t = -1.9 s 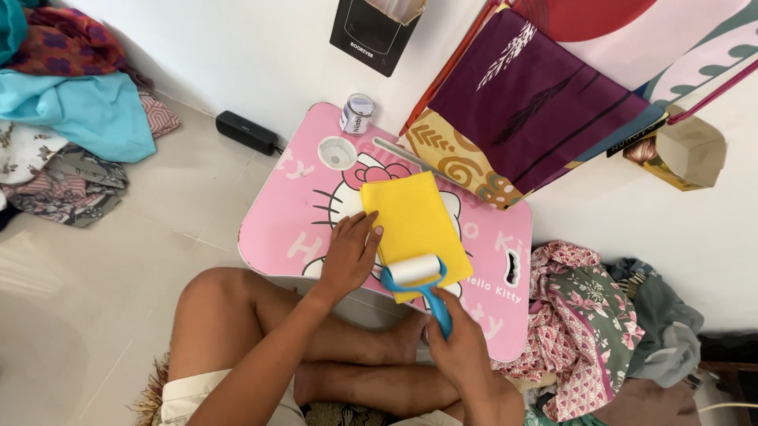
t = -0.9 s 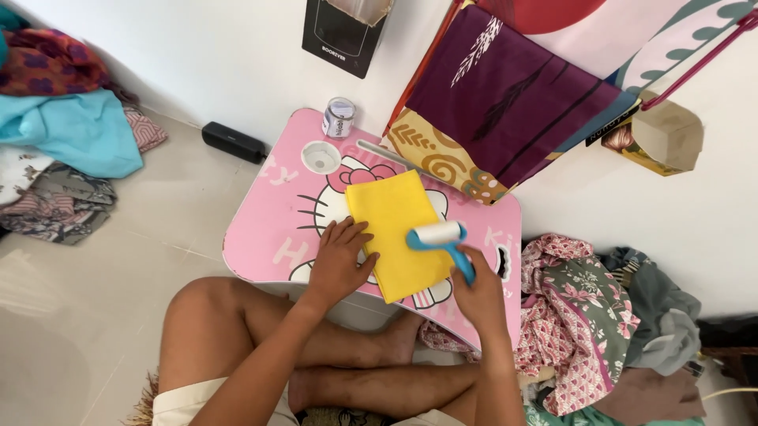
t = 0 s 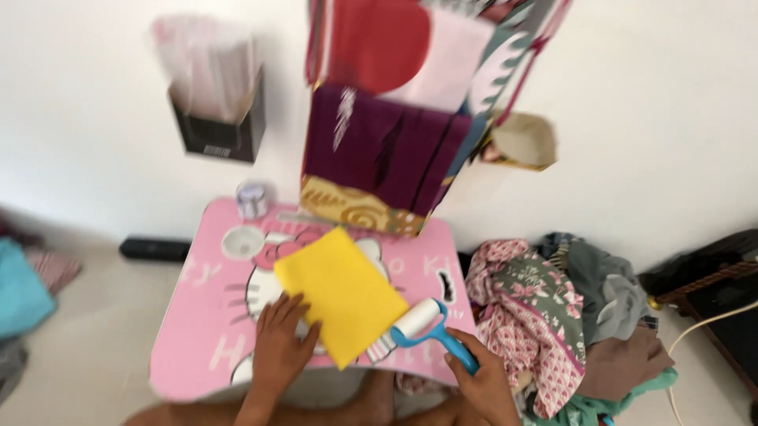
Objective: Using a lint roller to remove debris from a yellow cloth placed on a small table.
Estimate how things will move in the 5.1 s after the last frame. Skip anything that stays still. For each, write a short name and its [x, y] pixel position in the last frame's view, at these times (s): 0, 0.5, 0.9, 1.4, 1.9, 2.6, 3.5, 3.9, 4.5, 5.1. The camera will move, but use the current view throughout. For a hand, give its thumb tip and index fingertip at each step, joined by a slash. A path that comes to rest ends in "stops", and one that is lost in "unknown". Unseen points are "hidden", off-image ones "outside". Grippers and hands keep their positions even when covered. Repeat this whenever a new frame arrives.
yellow cloth: [340, 296] [340, 296] [340, 296] [337, 294] [327, 323] [340, 341] [337, 331] [338, 318] stops
blue-handled lint roller: [434, 331] [564, 161] [529, 165] stops
left hand: [316, 324]/[309, 307] [312, 315]/[303, 305] [316, 320]/[308, 308] [339, 368]/[348, 340] [314, 399]/[328, 380] [307, 391]/[324, 368] [293, 357]/[296, 346] [297, 317]/[290, 324] [298, 323]/[289, 325] [298, 324]/[284, 317]
right hand: [448, 355]/[447, 332] [566, 193]/[585, 175] [531, 187]/[545, 171] [387, 340]/[407, 297] [356, 404]/[368, 338] [395, 387]/[378, 370] [375, 359]/[373, 347] [377, 324]/[380, 327] [376, 326]/[377, 320] [377, 322]/[381, 315]

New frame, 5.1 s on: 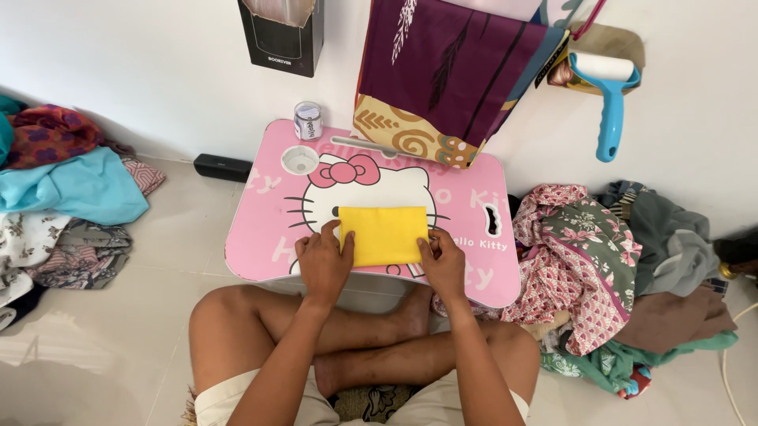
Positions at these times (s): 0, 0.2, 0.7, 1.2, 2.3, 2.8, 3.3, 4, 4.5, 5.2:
yellow cloth: [383, 235] [382, 236] [384, 237] [383, 237] [383, 233] [379, 230] [378, 229] [368, 214] [363, 224] [362, 218]
blue-handled lint roller: [609, 88] [609, 88] [609, 88] [609, 88] [609, 88] [609, 88] [609, 88] [609, 88] [609, 88] [588, 147]
left hand: [350, 233]/[338, 225] [350, 234]/[337, 225] [351, 236]/[340, 221] [368, 247]/[368, 227] [354, 212]/[339, 194] [357, 257]/[363, 237] [336, 250]/[350, 228] [404, 283]/[400, 245] [393, 268]/[397, 249] [385, 271]/[395, 250]
right hand: [422, 242]/[427, 236] [421, 243]/[427, 238] [420, 240]/[428, 236] [401, 248]/[405, 222] [421, 223]/[432, 219] [404, 264]/[414, 237] [404, 278]/[401, 254] [412, 276]/[432, 243] [578, 165]/[609, 146] [588, 183]/[614, 163]

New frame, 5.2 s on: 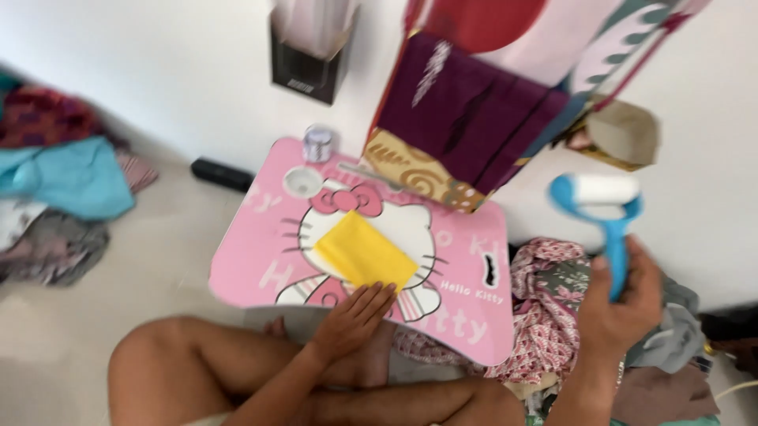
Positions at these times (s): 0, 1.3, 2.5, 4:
blue-handled lint roller: [608, 220] [387, 284] [361, 279] [367, 231]
left hand: [381, 314]/[394, 293] [369, 324]/[382, 305] [370, 321]/[384, 307] [361, 322]/[366, 297]
right hand: [606, 258]/[634, 242] [407, 304]/[399, 285] [378, 301]/[374, 278] [386, 252]/[382, 229]

